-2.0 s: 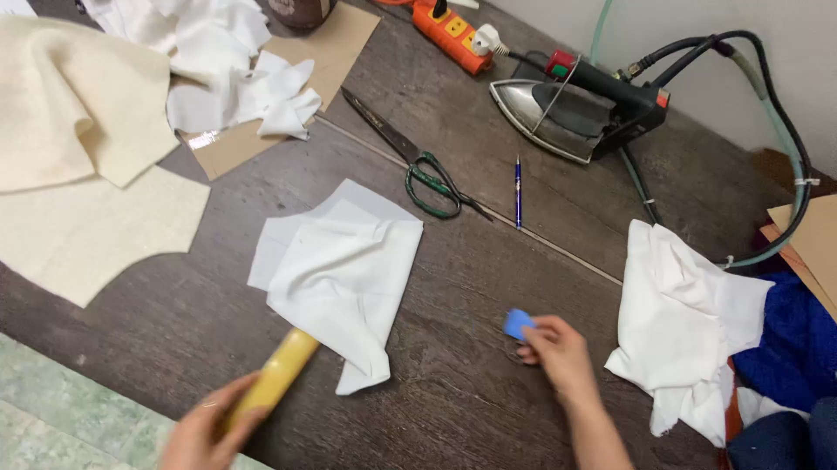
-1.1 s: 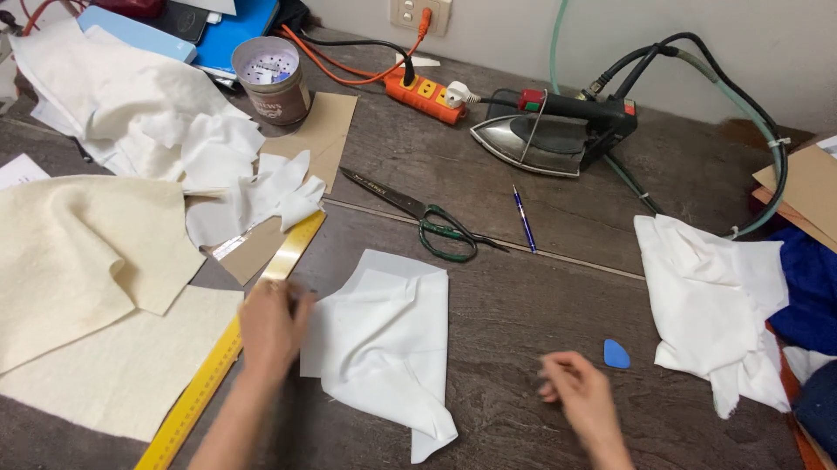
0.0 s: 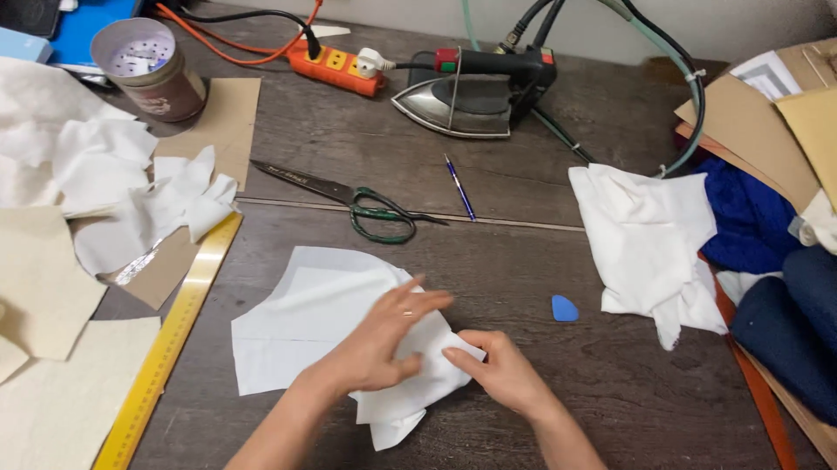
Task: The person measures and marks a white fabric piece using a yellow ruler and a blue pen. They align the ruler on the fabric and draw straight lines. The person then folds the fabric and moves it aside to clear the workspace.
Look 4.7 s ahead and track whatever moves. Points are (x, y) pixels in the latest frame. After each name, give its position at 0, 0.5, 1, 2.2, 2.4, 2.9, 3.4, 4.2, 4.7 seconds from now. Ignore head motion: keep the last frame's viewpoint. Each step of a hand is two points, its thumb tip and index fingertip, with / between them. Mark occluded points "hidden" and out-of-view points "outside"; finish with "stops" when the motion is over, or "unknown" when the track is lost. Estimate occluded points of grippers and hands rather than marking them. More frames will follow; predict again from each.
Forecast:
white cut fabric piece: (343, 326) (416, 346) (339, 241) (362, 348) stops
left hand: (411, 362)/(449, 302) (339, 333)/(337, 319) (165, 240)/(164, 229) (203, 356)/(207, 363) (308, 349)/(286, 305) (334, 338)/(312, 292) (333, 337)/(311, 292) (331, 337)/(310, 292) (326, 323)/(303, 280)
right hand: (444, 351)/(451, 368) (540, 312)/(532, 313) (563, 273)/(551, 263) (506, 395)/(495, 376) (484, 357)/(494, 319) (444, 357)/(464, 312) (445, 358)/(465, 313) (480, 357)/(488, 316) (521, 342)/(523, 311)

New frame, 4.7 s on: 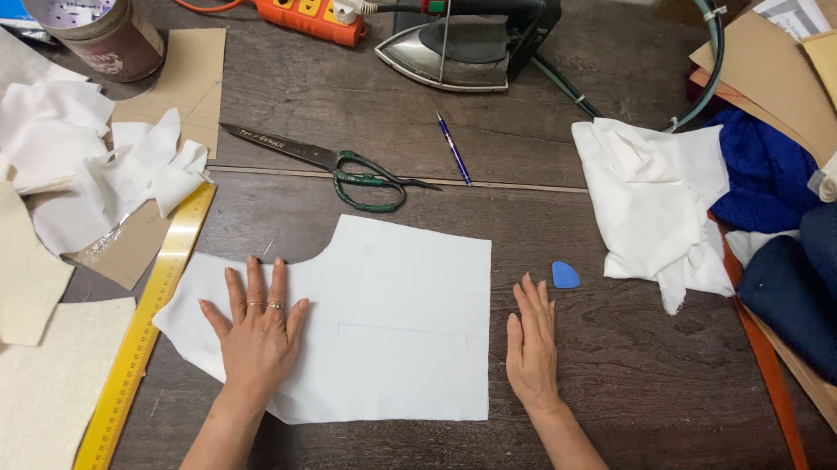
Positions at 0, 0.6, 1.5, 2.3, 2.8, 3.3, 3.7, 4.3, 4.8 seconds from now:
yellow ruler: (141, 329) (141, 329) (146, 325) (191, 452) (355, 392) (349, 249) (328, 377) (392, 314) (394, 315)
blue pen: (454, 148) (454, 148) (535, 231) (552, 342) (550, 374) (577, 361) (553, 336) (589, 334) (589, 346)
left hand: (306, 306)/(279, 261) (254, 286)/(221, 247) (158, 338)/(131, 329) (104, 442)/(101, 454) (235, 389)/(235, 391) (354, 299)/(361, 267) (381, 374)/(377, 368) (211, 289)/(206, 278) (213, 291)/(210, 286)
right hand: (513, 320)/(516, 288) (482, 190)/(482, 179) (537, 228)/(548, 197) (528, 353)/(508, 347) (519, 401)/(515, 376) (504, 373)/(526, 338) (511, 375)/(514, 336) (535, 350)/(554, 321) (545, 349)/(552, 333)

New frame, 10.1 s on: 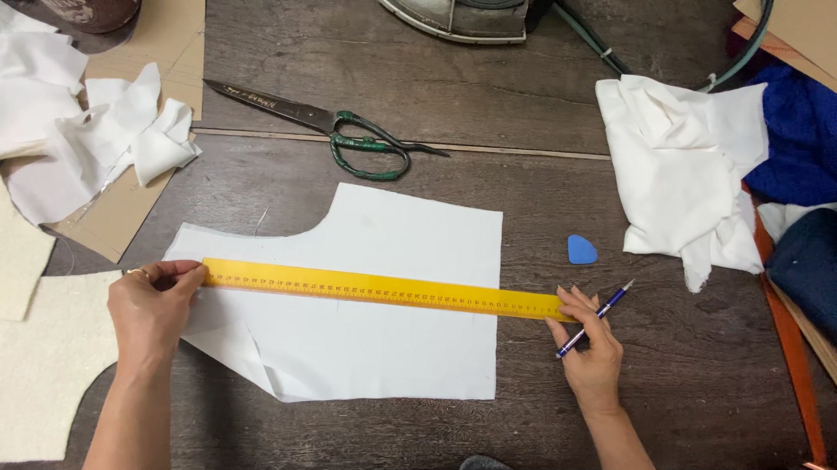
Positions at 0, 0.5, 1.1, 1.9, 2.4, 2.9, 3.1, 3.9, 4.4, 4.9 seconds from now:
blue pen: (595, 319) (543, 264) (481, 249) (474, 252) (481, 249) (479, 250) (486, 249) (502, 250) stops
left hand: (201, 270)/(200, 272) (215, 282)/(219, 272) (224, 292)/(227, 274) stops
right hand: (549, 323)/(559, 312) (521, 265)/(508, 259) (468, 258)/(457, 254) (459, 261)/(450, 258) (464, 256)/(457, 255) (463, 258)/(455, 255) (470, 257)/(462, 254) (484, 254)/(476, 253) stops

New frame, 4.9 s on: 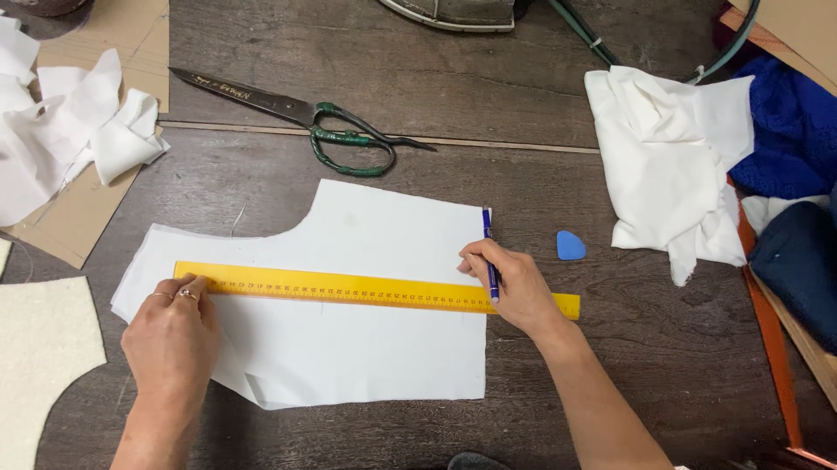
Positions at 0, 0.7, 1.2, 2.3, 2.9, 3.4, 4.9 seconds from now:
yellow ruler: (377, 292) (377, 291) (377, 293) (361, 294) outside (431, 424) (466, 398)
blue pen: (490, 253) (468, 253) (544, 299) (569, 334) (512, 351) (588, 288) (542, 298)
left hand: (194, 295)/(200, 281) (196, 295)/(199, 280) (195, 297)/(198, 283) (162, 271)/(139, 278) (331, 449)/(299, 412) (437, 420)/(414, 395) (466, 400)/(446, 379)
right hand: (472, 259)/(464, 259) (447, 264)/(442, 264) (517, 297)/(509, 276) (538, 335)/(536, 320) (503, 386)/(481, 367) (586, 304)/(548, 278) (515, 308)/(511, 310)

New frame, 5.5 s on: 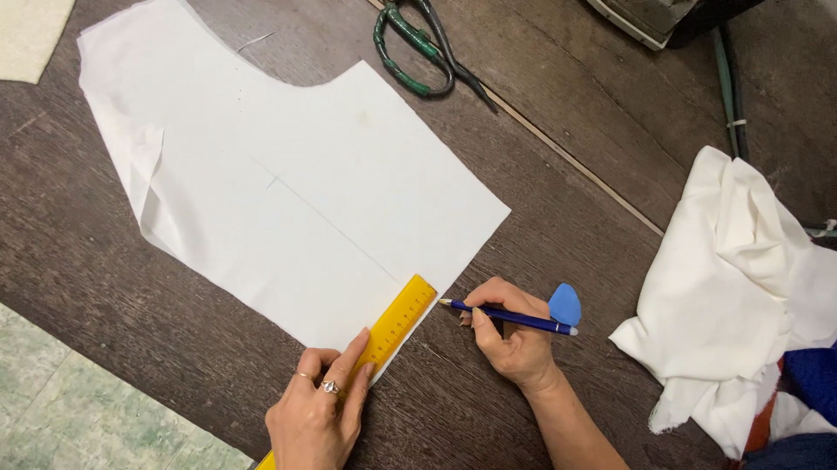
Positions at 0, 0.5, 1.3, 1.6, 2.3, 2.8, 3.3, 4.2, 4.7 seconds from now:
yellow ruler: (364, 362) (364, 360) (367, 357) (368, 357) (367, 356) (339, 343) (344, 347) stops
blue pen: (510, 317) (508, 317) (508, 314) (505, 314) (506, 315) (514, 306) (494, 301) stops
left hand: (365, 364)/(360, 330) (367, 362)/(362, 327) (371, 361)/(365, 326) (371, 359)/(365, 324) (371, 358)/(366, 323) (345, 347)/(335, 310) (351, 344)/(343, 308) stops
right hand: (473, 307)/(467, 308) (471, 307)/(465, 308) (473, 304)/(466, 308) (471, 305)/(464, 307) (471, 305)/(465, 305) (478, 297)/(477, 291) (462, 293)/(456, 288) stops

